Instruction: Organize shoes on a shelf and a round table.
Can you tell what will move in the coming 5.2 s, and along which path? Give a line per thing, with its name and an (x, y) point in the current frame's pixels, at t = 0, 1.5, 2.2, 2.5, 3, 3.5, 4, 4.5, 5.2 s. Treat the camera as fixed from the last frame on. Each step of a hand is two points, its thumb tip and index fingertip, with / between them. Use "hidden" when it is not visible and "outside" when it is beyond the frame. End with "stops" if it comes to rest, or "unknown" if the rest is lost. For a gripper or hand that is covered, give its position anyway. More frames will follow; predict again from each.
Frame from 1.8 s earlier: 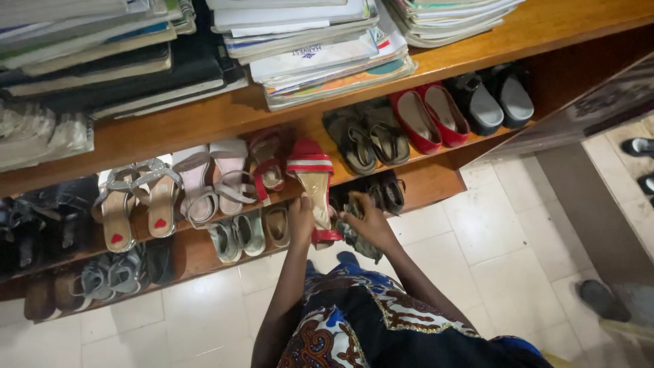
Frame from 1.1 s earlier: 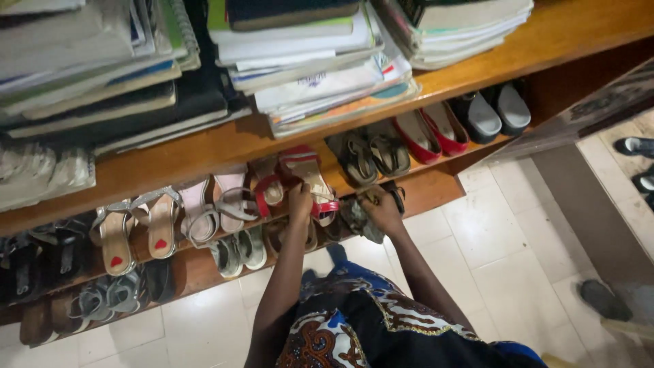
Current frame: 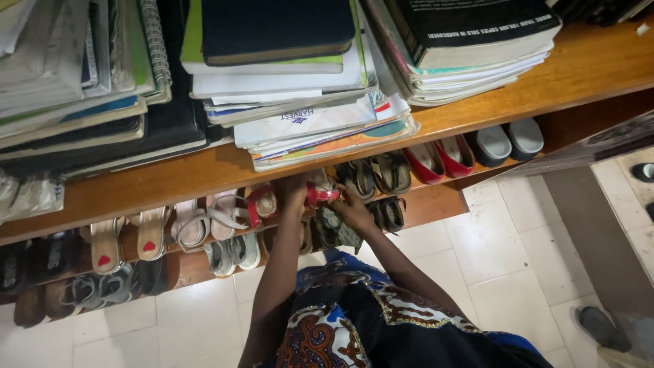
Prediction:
red strappy sandal: (321, 188) (289, 196) stops
grey-green patterned cloth: (337, 229) (285, 244) (291, 241) (284, 240) (286, 239) (300, 252) (289, 245) (292, 246) (272, 256)
left hand: (309, 172)/(307, 169) (257, 211)/(242, 194) (273, 216)/(257, 189) (276, 214)/(258, 187) (279, 216)/(267, 190) (262, 214)/(254, 200) (274, 202)/(274, 194) (275, 207)/(277, 201) (252, 228)/(254, 222)
right hand: (330, 200)/(336, 185) (277, 223)/(282, 202) (283, 214)/(296, 194) (278, 209)/(279, 199) (276, 211)/(284, 200) (299, 234)/(301, 215) (283, 219)/(286, 200) (289, 223)/(294, 204) (263, 233)/(275, 225)

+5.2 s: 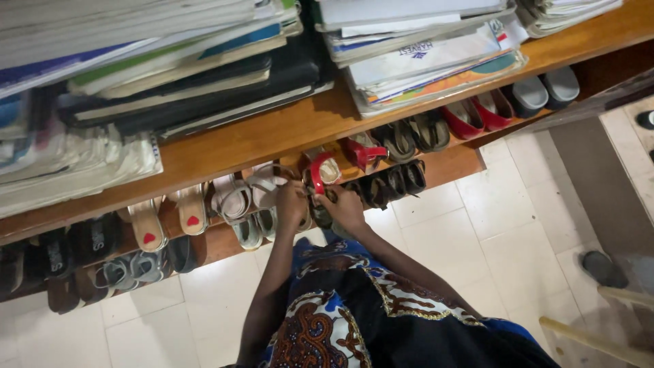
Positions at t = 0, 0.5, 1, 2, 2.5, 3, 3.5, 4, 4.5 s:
red strappy sandal: (366, 150) (366, 150) (366, 150) (366, 150) (366, 150) (366, 150) (366, 150) (373, 152) (380, 154)
red strappy sandal: (324, 169) (323, 168) (338, 157) (317, 169) (312, 167) (322, 161) stops
grey-green patterned cloth: (329, 218) (327, 215) (339, 204) (367, 180) (339, 188) (343, 175) (346, 176) (364, 179) (387, 193)
left hand: (301, 194)/(302, 187) (310, 175)/(306, 176) (316, 132)/(305, 126) (293, 151)/(290, 148) (299, 155)/(292, 146) (304, 145)/(299, 141) (306, 146)/(299, 142) (288, 160)/(286, 162) (363, 159)/(373, 139)
right hand: (318, 196)/(328, 188) (320, 190)/(326, 188) (334, 173)/(343, 181) (316, 174)/(315, 160) (311, 154)/(321, 151) (336, 137)/(345, 140) (333, 145)/(337, 142) (363, 143)/(361, 140) (388, 174)/(394, 146)

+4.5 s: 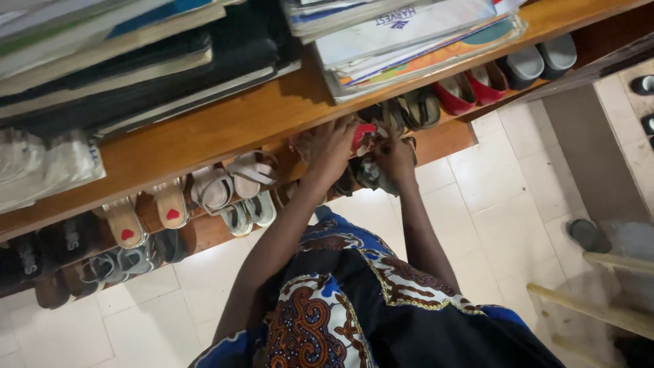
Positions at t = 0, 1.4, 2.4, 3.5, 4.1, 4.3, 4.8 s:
grey-green patterned cloth: (374, 174) (376, 144) (365, 168) (357, 175) stops
left hand: (346, 139)/(357, 117) (333, 106)/(324, 99) (324, 159)/(286, 159) (322, 167)/(311, 149) stops
right hand: (375, 154)/(380, 123) (368, 112)/(370, 100) (352, 141)/(352, 122) (349, 155)/(358, 147) stops

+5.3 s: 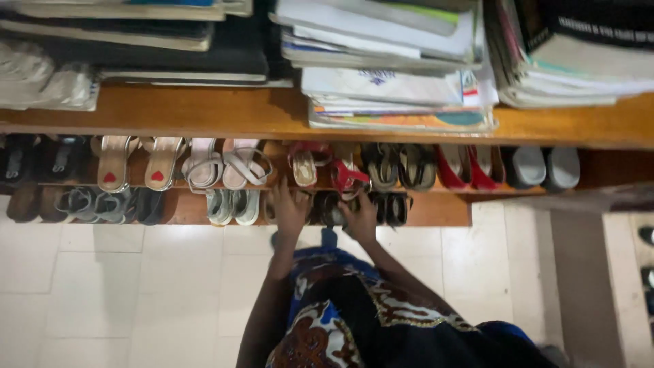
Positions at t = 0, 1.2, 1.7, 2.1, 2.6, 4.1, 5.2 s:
pale pink strappy sandal: (242, 164) (232, 158) (233, 160) (234, 160) (237, 160) (263, 168) (269, 170)
grey-green patterned cloth: (342, 213) (232, 206) (243, 213) (267, 209) (277, 203) (291, 211) (293, 210)
left hand: (306, 195)/(285, 177) (209, 186)/(207, 163) (223, 192)/(218, 167) (223, 192)/(218, 165) (225, 182)/(221, 166) (249, 177)/(251, 162) (257, 151)/(253, 150)
right hand: (339, 203)/(352, 189) (225, 194)/(249, 166) (226, 193)/(242, 172) (227, 188)/(236, 168) (228, 186)/(240, 161) (257, 195)/(263, 177) (255, 192)/(263, 174)

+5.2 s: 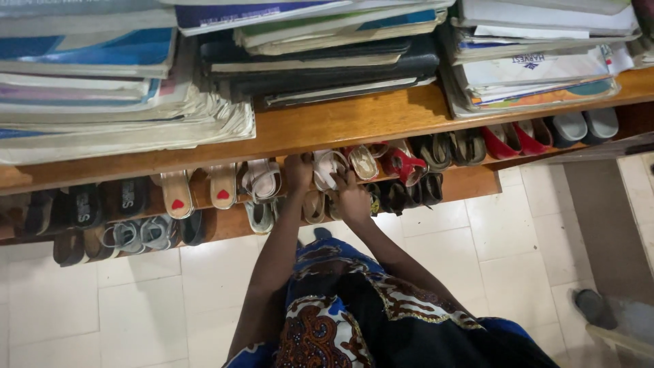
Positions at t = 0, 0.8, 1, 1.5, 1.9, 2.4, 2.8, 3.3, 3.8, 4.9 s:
grey-green patterned cloth: (368, 202) (366, 201) (348, 205) (336, 218) (337, 206) (329, 196) (320, 197) (327, 205) (317, 211) (352, 199)
left hand: (309, 152)/(304, 152) (312, 154)/(308, 156) (308, 171)/(307, 169) (322, 187)/(315, 181) (296, 190)/(294, 183) (280, 191)/(278, 172) (306, 178)/(306, 156) (306, 168)/(301, 147) (313, 157)/(310, 157) (302, 174)/(295, 159)
right hand: (327, 191)/(333, 172) (335, 194)/(332, 176) (346, 194)/(348, 186) (334, 188)/(328, 191) (350, 179)/(347, 184) (347, 175)/(352, 172) (335, 169)/(345, 165) (341, 180)/(348, 177) (326, 184)/(331, 176) (358, 179)/(371, 169)

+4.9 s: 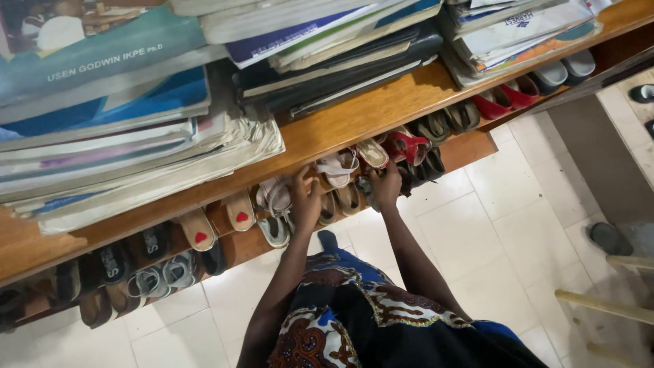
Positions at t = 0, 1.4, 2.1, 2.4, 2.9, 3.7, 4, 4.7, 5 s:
pale pink strappy sandal: (274, 195) (272, 188) (291, 183) (294, 181) (296, 184) stops
grey-green patterned cloth: (369, 190) (300, 227) (309, 224) (309, 222) (315, 227) (321, 223) (334, 201) (337, 191) (334, 189)
left hand: (317, 178)/(307, 165) (267, 195)/(258, 185) (288, 190)/(279, 178) (287, 186)/(280, 175) (287, 183)/(277, 169) (293, 206)/(282, 210) (286, 215)/(277, 208) (272, 202)/(264, 195) (272, 190)/(265, 184)
right hand: (371, 170)/(381, 157) (282, 201)/(288, 189) (302, 198)/(309, 191) (303, 195)/(311, 189) (319, 204)/(312, 191) (324, 203)/(325, 197) (295, 201)/(286, 189) (294, 179)/(297, 169) (289, 173)/(299, 166)

